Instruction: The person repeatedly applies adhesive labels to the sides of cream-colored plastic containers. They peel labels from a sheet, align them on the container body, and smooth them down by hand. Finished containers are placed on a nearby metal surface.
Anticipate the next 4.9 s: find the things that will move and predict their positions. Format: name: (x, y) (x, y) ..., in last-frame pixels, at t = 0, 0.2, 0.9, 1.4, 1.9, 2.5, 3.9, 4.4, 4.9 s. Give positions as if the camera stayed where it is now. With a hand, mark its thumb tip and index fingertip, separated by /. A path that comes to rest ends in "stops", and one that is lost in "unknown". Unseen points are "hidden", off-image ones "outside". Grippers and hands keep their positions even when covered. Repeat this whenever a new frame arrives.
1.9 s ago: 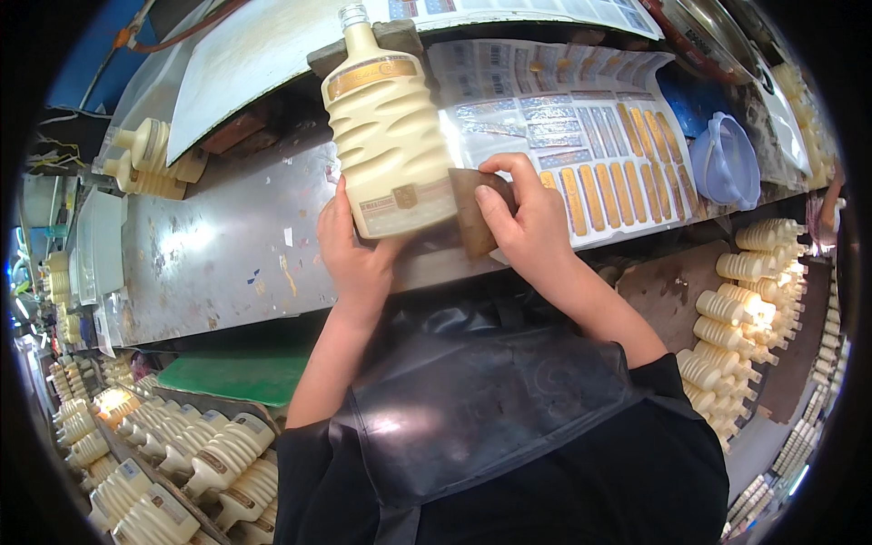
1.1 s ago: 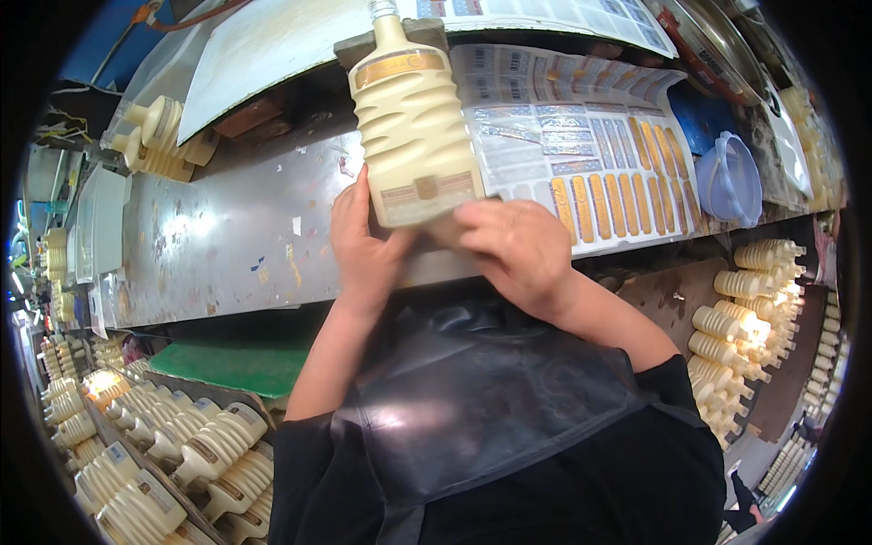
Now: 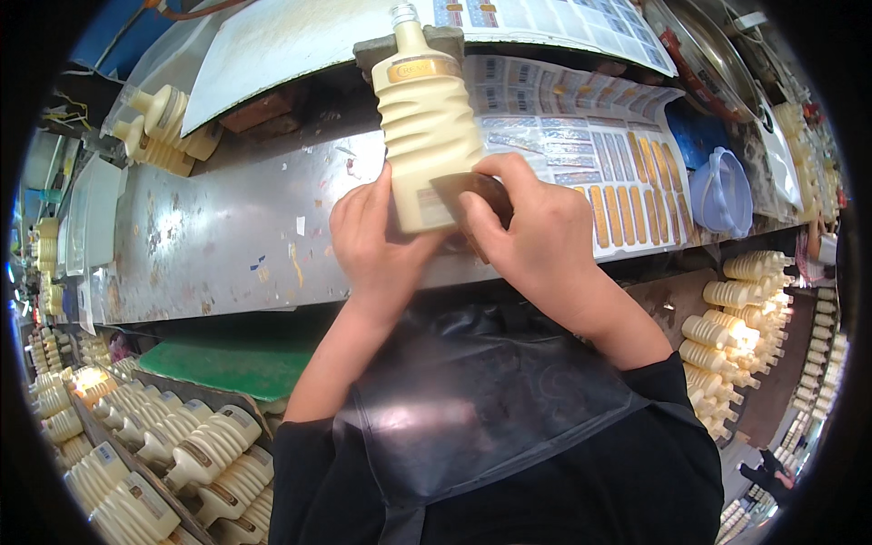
cream ribbed bottle: (429, 134) (424, 135) (411, 144) (409, 144) (418, 138) (458, 123) (126, 223) (139, 193) (140, 182)
flat brown scraper: (470, 202) (457, 215) (493, 217) (488, 182) (463, 195) (520, 181) (579, 246) (594, 275) (675, 393)
left hand: (437, 222)/(391, 164) (435, 222)/(387, 165) (430, 224)/(369, 165) (423, 222)/(364, 168) (422, 221)/(380, 177) (470, 211)/(431, 155) (129, 176)/(115, 192) (106, 190)/(98, 200) (98, 176)/(86, 188)
right hand: (467, 200)/(476, 180) (472, 206)/(484, 186) (502, 196)/(506, 182) (498, 173)/(502, 149) (483, 227)/(480, 210) (527, 182)/(519, 168) (553, 194)/(544, 178) (586, 217)/(579, 209) (700, 374)/(704, 381)

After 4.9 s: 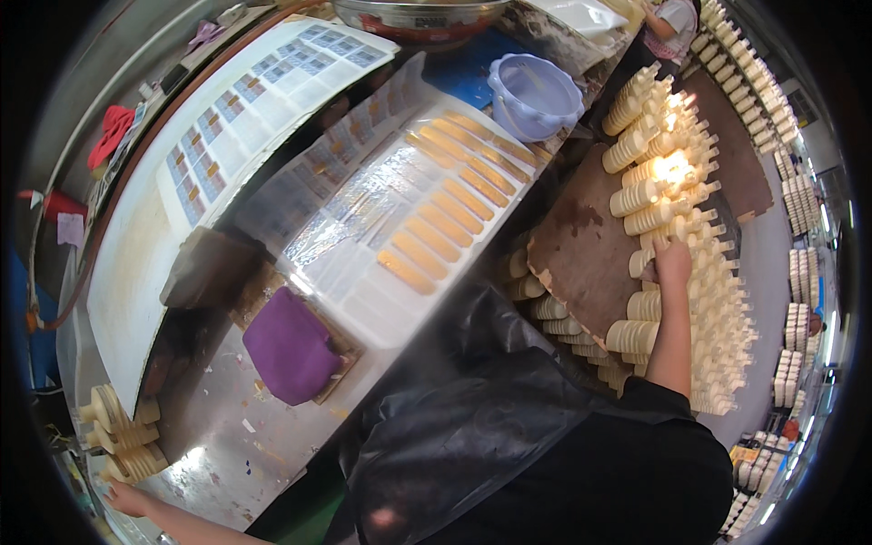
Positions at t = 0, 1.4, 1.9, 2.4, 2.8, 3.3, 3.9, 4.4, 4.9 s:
cream ribbed bottle: (646, 263) (527, 293) (257, 308) (254, 310) (244, 319) (236, 323) stops
flat brown scraper: (650, 272) (663, 297) (364, 325) (358, 334) (361, 336) (366, 340) (374, 345) (294, 285) (291, 291)
gold strip label: (406, 272) (406, 272) (406, 272) (406, 272) (406, 272) (417, 278) (287, 284) (228, 278) (225, 289)
left hand: (103, 472)/(102, 486) (444, 336)/(416, 254) (261, 323)/(234, 296) (270, 327)/(208, 319) (288, 356)/(214, 349) (368, 354)/(364, 337) (268, 334)/(261, 322) (197, 307)/(201, 304) (182, 313)/(185, 303)
right hand: (657, 240)/(667, 239) (618, 276)/(611, 250) (273, 317)/(269, 254) (287, 304)/(278, 262) (447, 264)/(436, 258) (452, 307)/(438, 297) (306, 310)/(274, 280) (226, 257)/(239, 260) (227, 260)/(244, 258)

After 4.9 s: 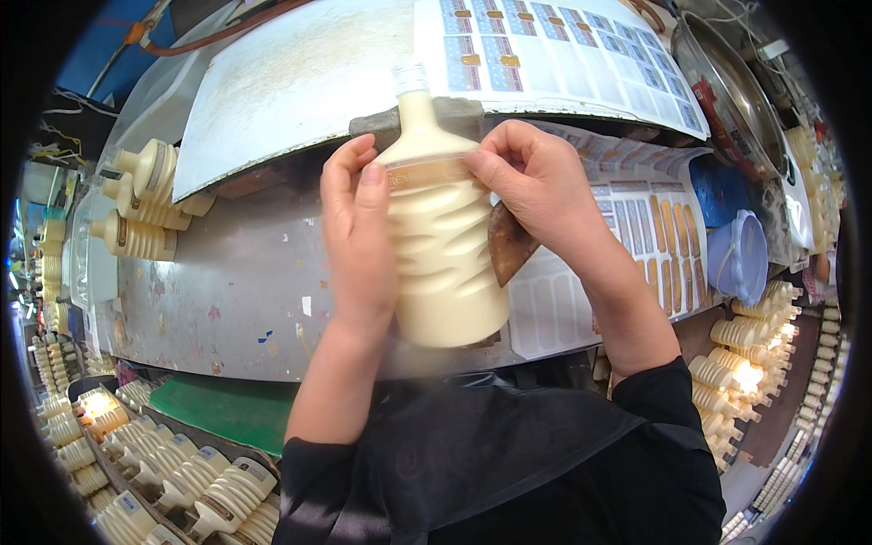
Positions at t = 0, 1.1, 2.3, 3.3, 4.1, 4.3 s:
left hand: (375, 160)/(372, 148) (423, 158)/(400, 146) (423, 155)/(392, 145) (417, 157)/(392, 147) stops
right hand: (467, 154)/(482, 167) (460, 156)/(460, 143) stops

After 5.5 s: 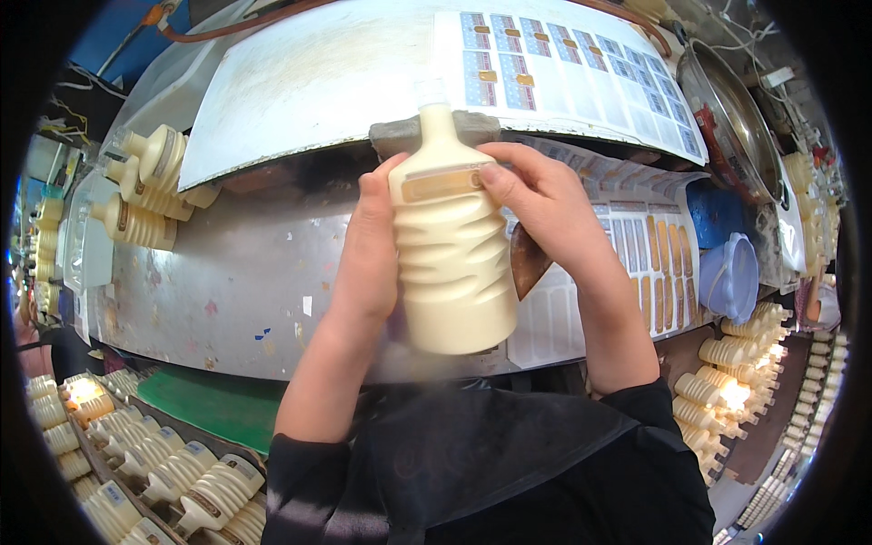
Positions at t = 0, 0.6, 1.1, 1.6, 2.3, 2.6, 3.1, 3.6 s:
cream ribbed bottle: (452, 243) (456, 245) (471, 242) (470, 243) (446, 246) stops
flat brown scraper: (527, 262) (518, 264) (533, 258) (545, 256) (536, 289) (528, 278) (518, 267) (517, 267)
gold strip label: (444, 183) (454, 185) (478, 185) (480, 187) (440, 191) stops
left hand: (364, 169)/(418, 160) (400, 169)/(425, 161) (482, 234)/(422, 171) (479, 235)/(422, 171) (419, 229)/(417, 175) (422, 222)/(411, 169) (395, 169)/(425, 164) (391, 171)/(424, 163)
right hand: (475, 170)/(477, 153) (467, 180)/(485, 163) (489, 171)/(491, 157) (512, 160)/(493, 157) (504, 206)/(473, 167) (500, 176)/(475, 156) (469, 168)/(460, 161) (471, 170)/(460, 164)

